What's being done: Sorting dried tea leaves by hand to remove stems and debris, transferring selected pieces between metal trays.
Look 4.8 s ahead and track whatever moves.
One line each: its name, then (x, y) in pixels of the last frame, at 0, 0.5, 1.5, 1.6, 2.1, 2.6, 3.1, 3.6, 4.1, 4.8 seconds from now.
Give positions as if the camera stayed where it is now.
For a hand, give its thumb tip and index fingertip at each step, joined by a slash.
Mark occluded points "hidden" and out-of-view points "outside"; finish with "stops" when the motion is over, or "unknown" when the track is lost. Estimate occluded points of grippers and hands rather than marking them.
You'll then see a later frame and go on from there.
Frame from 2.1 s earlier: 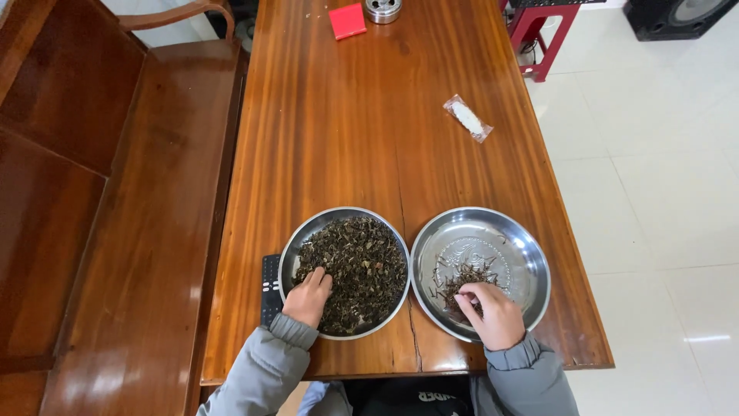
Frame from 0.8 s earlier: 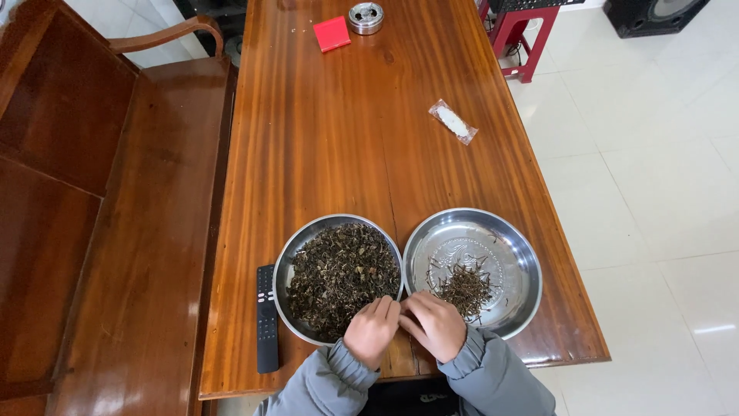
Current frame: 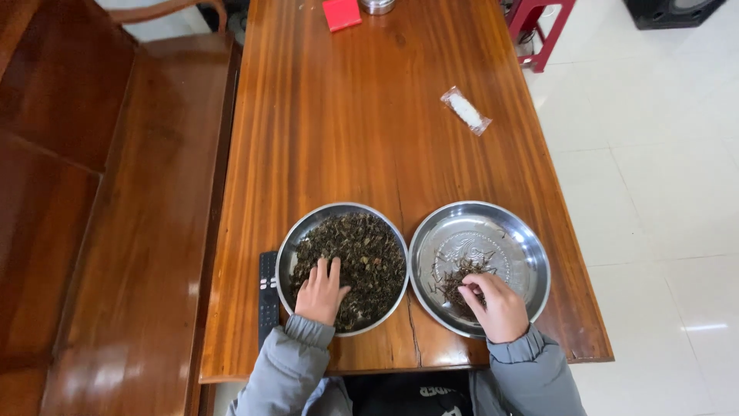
dried tea stem: hidden hidden hidden hidden (349, 264) (421, 303) (426, 304) hidden hidden hidden
left hand: (350, 290)/(335, 258) (323, 265)/(322, 258) (328, 260)/(328, 256) (326, 262)/(329, 256) (344, 269)/(346, 266) (413, 309)/(420, 297) (423, 305)/(424, 304) (358, 314)/(326, 286) (355, 308)/(336, 267) (342, 262)/(337, 244)
right hand: (461, 291)/(467, 281) (461, 287)/(464, 284) (453, 288)/(455, 285) (453, 289)/(455, 286) (449, 294)/(449, 290) (424, 310)/(427, 303) (424, 307)/(430, 306) (468, 282)/(475, 274) (460, 286)/(466, 279) (459, 288)/(462, 285)

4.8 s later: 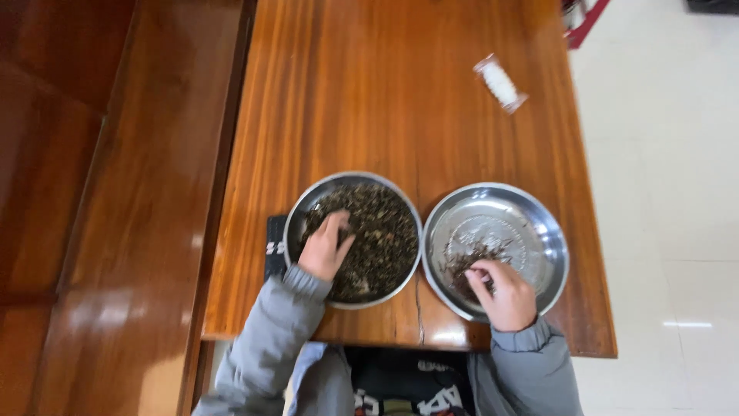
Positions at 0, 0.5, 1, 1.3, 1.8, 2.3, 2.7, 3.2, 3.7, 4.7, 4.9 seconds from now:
dried tea stem: hidden hidden hidden hidden hidden hidden hidden (368, 252) (425, 273) (483, 274) (484, 274)
left hand: (351, 235)/(348, 217) (339, 225)/(341, 222) (353, 253)/(344, 248) (349, 252)/(342, 250) (362, 250)/(364, 247) (353, 258)/(364, 243) (356, 253)/(364, 246) (364, 253)/(367, 251) (410, 275)/(424, 272) (479, 275)/(478, 275) (478, 275)/(478, 273)
right hand: (470, 272)/(473, 270) (468, 271)/(472, 269) (465, 273)/(471, 271) (465, 273)/(470, 271) (464, 274)/(469, 271) (464, 276)/(467, 271) (463, 279)/(469, 271) (456, 280)/(464, 272) (450, 287)/(450, 276) (488, 281)/(487, 271) (489, 280)/(488, 270)

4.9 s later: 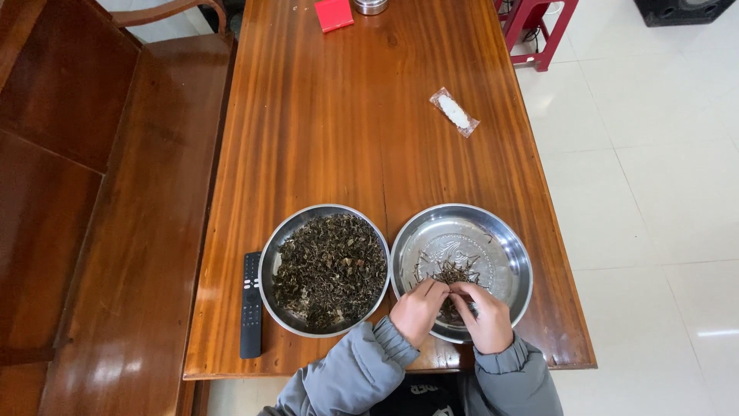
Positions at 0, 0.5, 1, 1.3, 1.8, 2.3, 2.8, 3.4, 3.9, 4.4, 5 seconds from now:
dried tea stem: hidden hidden hidden hidden hidden hidden hidden (334, 262) (382, 278) (421, 295) hidden
left hand: (445, 292)/(445, 291) (442, 312)/(440, 286) (337, 292)/(332, 262) (314, 265)/(312, 257) (312, 251)/(306, 247) (302, 243)/(307, 237) (310, 247)/(310, 254) (330, 267)/(330, 262) (375, 285)/(381, 277) (414, 297)/(418, 293) (358, 293)/(353, 297)
right hand: (453, 296)/(452, 287) (457, 295)/(455, 287) (440, 292)/(445, 287) (438, 289)/(442, 286) (437, 291)/(442, 287) (435, 300)/(441, 288) (435, 299)/(440, 290) (434, 300)/(441, 289) (425, 303)/(429, 299) (422, 301)/(424, 298) (442, 288)/(445, 280)

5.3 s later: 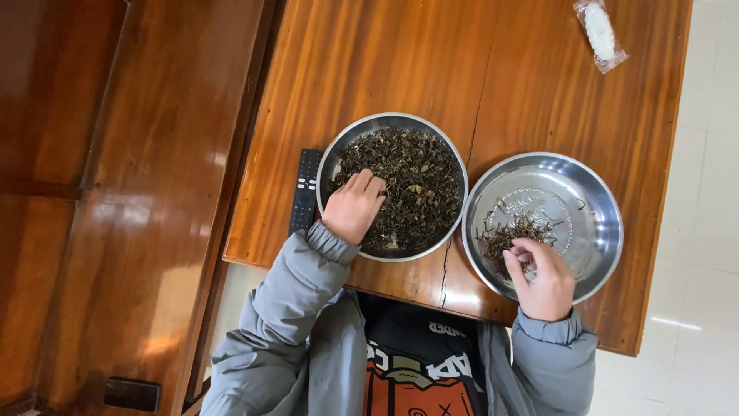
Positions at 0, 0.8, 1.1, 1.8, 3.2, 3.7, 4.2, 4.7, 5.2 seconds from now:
left hand: (384, 198)/(381, 190) (377, 192)/(378, 193) (383, 194)/(383, 199) (484, 257)/(479, 256) (381, 232)/(371, 174) (373, 208)/(374, 172) (384, 181)/(386, 168) (376, 176)/(370, 174) (381, 176)/(374, 176)
right hand: (509, 250)/(515, 242) (500, 253)/(508, 242) (497, 253)/(502, 243) (486, 260)/(490, 263) (517, 254)/(522, 251) (516, 254)/(519, 253) (511, 257)/(518, 255) stops

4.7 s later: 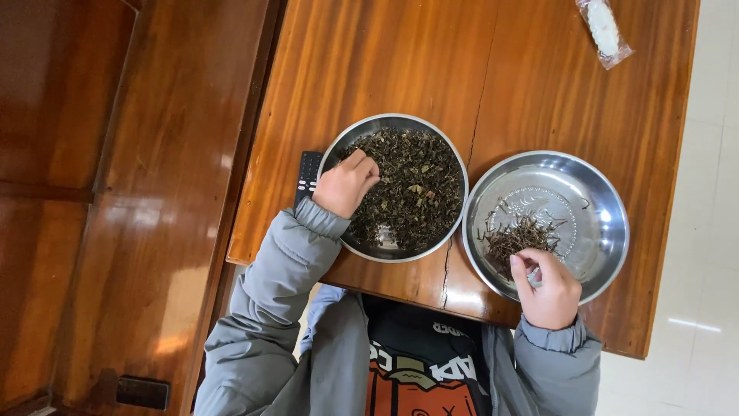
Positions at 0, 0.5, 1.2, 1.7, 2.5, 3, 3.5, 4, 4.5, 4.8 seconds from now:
left hand: (379, 176)/(373, 175) (385, 177)/(378, 176) (389, 167)/(383, 162) (388, 163)/(383, 163) (471, 247)/(472, 263) (407, 218)/(389, 206) (393, 220)/(384, 183) (380, 218)/(379, 198) (384, 202)/(383, 198) (390, 204)/(382, 201)
right hand: (516, 253)/(519, 255) (515, 252)/(518, 254) (512, 259)/(518, 251) (514, 260)/(518, 256) (483, 260)/(487, 257) (520, 252)/(529, 243) (519, 254)/(527, 244) (515, 255)/(523, 246) stops

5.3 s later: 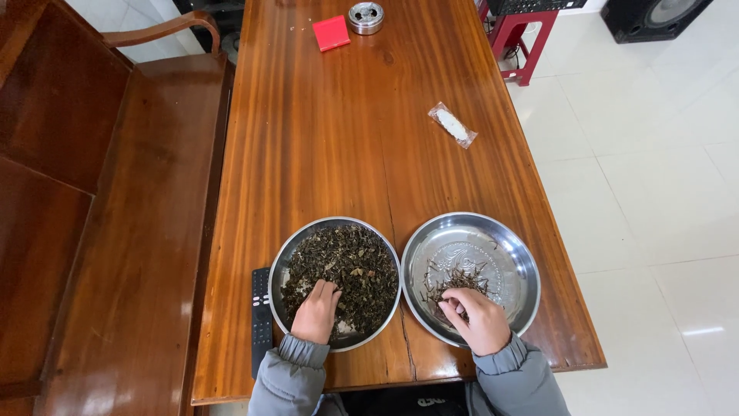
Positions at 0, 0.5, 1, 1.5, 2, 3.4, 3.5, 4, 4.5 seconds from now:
dried tea stem: hidden hidden (346, 287) (349, 288) (388, 319) hidden hidden hidden hidden
left hand: (341, 293)/(335, 294) (341, 292)/(339, 294) (344, 293)/(344, 300) (345, 289)/(349, 302) (388, 320)/(388, 331) (323, 269)/(325, 263) (322, 274)/(326, 264) (314, 274)/(321, 270) (313, 282)/(322, 275)
right hand: (443, 305)/(446, 295) (441, 305)/(444, 296) (426, 312)/(428, 305) (415, 318)/(412, 314) (392, 315)/(389, 313) (457, 288)/(458, 286) (457, 291)/(457, 289) stops

